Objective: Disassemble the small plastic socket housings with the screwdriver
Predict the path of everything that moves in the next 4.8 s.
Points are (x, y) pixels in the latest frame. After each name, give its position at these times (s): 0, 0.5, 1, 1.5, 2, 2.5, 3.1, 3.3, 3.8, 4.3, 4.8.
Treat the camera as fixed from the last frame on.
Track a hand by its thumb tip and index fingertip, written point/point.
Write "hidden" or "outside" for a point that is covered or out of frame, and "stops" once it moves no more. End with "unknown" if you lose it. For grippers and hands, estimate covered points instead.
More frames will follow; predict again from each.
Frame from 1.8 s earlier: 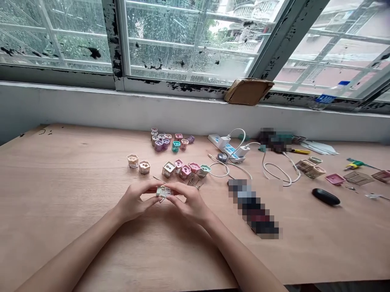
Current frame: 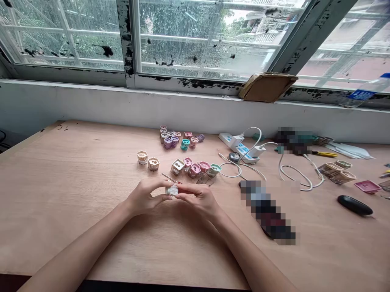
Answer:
small clear plastic socket housing: (172, 190) (166, 181) (160, 175) (160, 174) (160, 175) (161, 176) (162, 177) (162, 178) (168, 183) (168, 182) (168, 179)
screwdriver with purple and red handle: (177, 184) (179, 184) (178, 182) (193, 181) (190, 184) (185, 184) (190, 182) (195, 180) (191, 188) (187, 189) (188, 190)
left hand: (171, 197)/(175, 187) (165, 185)/(167, 174) (161, 180)/(160, 170) (161, 180)/(159, 170) (161, 179)/(162, 167) (161, 181)/(164, 169) (162, 181)/(164, 169) (162, 182)/(166, 171) (167, 188)/(170, 175) (166, 187)/(170, 177) (164, 184)/(168, 186)
right hand: (176, 194)/(172, 187) (182, 185)/(183, 186) (185, 183)/(187, 185) (194, 176)/(194, 174) (192, 179)/(193, 182) (189, 180)/(188, 181) (196, 178)/(195, 178) (204, 178)/(202, 176) (201, 197)/(201, 191) stops

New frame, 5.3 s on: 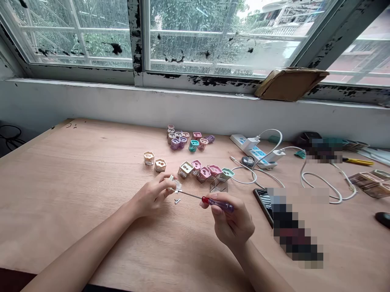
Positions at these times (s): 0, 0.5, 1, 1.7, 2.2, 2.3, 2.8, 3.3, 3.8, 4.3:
small clear plastic socket housing: (175, 185) (176, 190) (176, 192) (176, 194) (177, 195) (176, 195) (174, 189) (172, 187) (171, 186) (171, 184)
screwdriver with purple and red handle: (205, 200) (206, 198) (206, 198) (205, 199) (205, 199) (205, 198) (210, 192) (192, 194) (189, 193) (194, 189)
left hand: (170, 189)/(175, 190) (171, 195)/(176, 185) (170, 195)/(176, 185) (171, 196)/(177, 186) (174, 198)/(179, 193) (174, 198)/(178, 196) (171, 194)/(174, 193) (169, 191)/(173, 191) (170, 190)/(171, 191) (168, 187)/(169, 187)
right hand: (212, 205)/(212, 198) (213, 201)/(213, 195) (213, 199)/(211, 194) (211, 199)/(210, 195) (213, 199)/(210, 195) (214, 199)/(210, 194) (217, 190)/(212, 188) (196, 190)/(194, 191) (193, 191)/(190, 190) (199, 186)/(197, 186)

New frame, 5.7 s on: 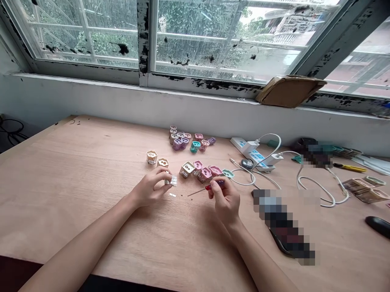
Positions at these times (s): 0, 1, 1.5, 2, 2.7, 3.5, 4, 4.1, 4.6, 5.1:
right hand: (211, 180)/(210, 185) (214, 181)/(213, 188) (214, 181)/(212, 188) (213, 181)/(213, 187) (219, 176)/(217, 180) (212, 180)/(210, 182) stops

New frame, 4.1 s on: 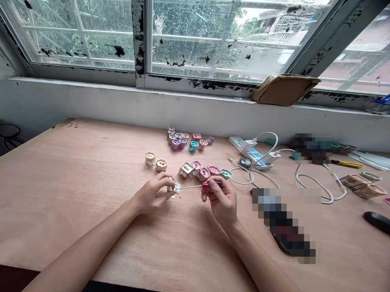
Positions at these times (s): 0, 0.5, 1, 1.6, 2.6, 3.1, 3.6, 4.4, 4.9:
screwdriver with purple and red handle: (204, 186) (204, 186) (204, 185) (208, 184) (201, 189) (196, 189) stops
left hand: (171, 192)/(175, 191) (172, 190)/(177, 190) (172, 189)/(176, 190) (171, 189)/(176, 187) (167, 192)/(175, 183) (169, 192)/(176, 183) stops
right hand: (210, 180)/(208, 182) (210, 180)/(208, 182) (211, 179)/(209, 182) (216, 177)/(213, 180) (206, 185)/(205, 188) (197, 185)/(199, 189) (196, 187)/(198, 189) (195, 189)/(198, 193) (195, 189)/(198, 194)

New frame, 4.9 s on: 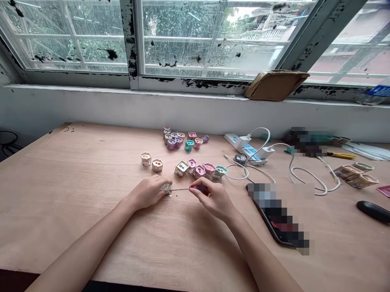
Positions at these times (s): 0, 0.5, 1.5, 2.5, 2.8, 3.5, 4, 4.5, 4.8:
small clear plastic socket housing: (166, 188) (166, 188) (163, 180) (164, 181) (166, 184) (169, 191) (169, 191) (168, 187) (165, 181)
left hand: (165, 191)/(173, 184) (165, 191)/(172, 185) (162, 184)/(164, 176) (164, 185)/(164, 176) (166, 187)/(165, 179) (169, 195)/(169, 184) (169, 196)/(169, 185) (169, 192)/(167, 181) (164, 185)/(165, 174)

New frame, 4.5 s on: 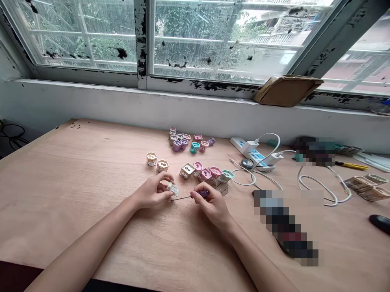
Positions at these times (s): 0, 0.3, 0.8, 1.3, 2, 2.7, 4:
screwdriver with purple and red handle: (193, 195) (193, 195) (208, 189) (202, 191) stops
left hand: (174, 194)/(173, 183) (170, 187)/(170, 175) (171, 189)/(173, 178) (172, 193)/(176, 182) (175, 196)/(176, 192) (175, 199)/(174, 197) (175, 197)/(173, 195)
right hand: (190, 191)/(194, 197) (193, 189)/(197, 195) (212, 182)/(212, 190) (204, 186)/(205, 191) (205, 186)/(206, 193) (203, 186)/(205, 190) (201, 184)/(203, 191)

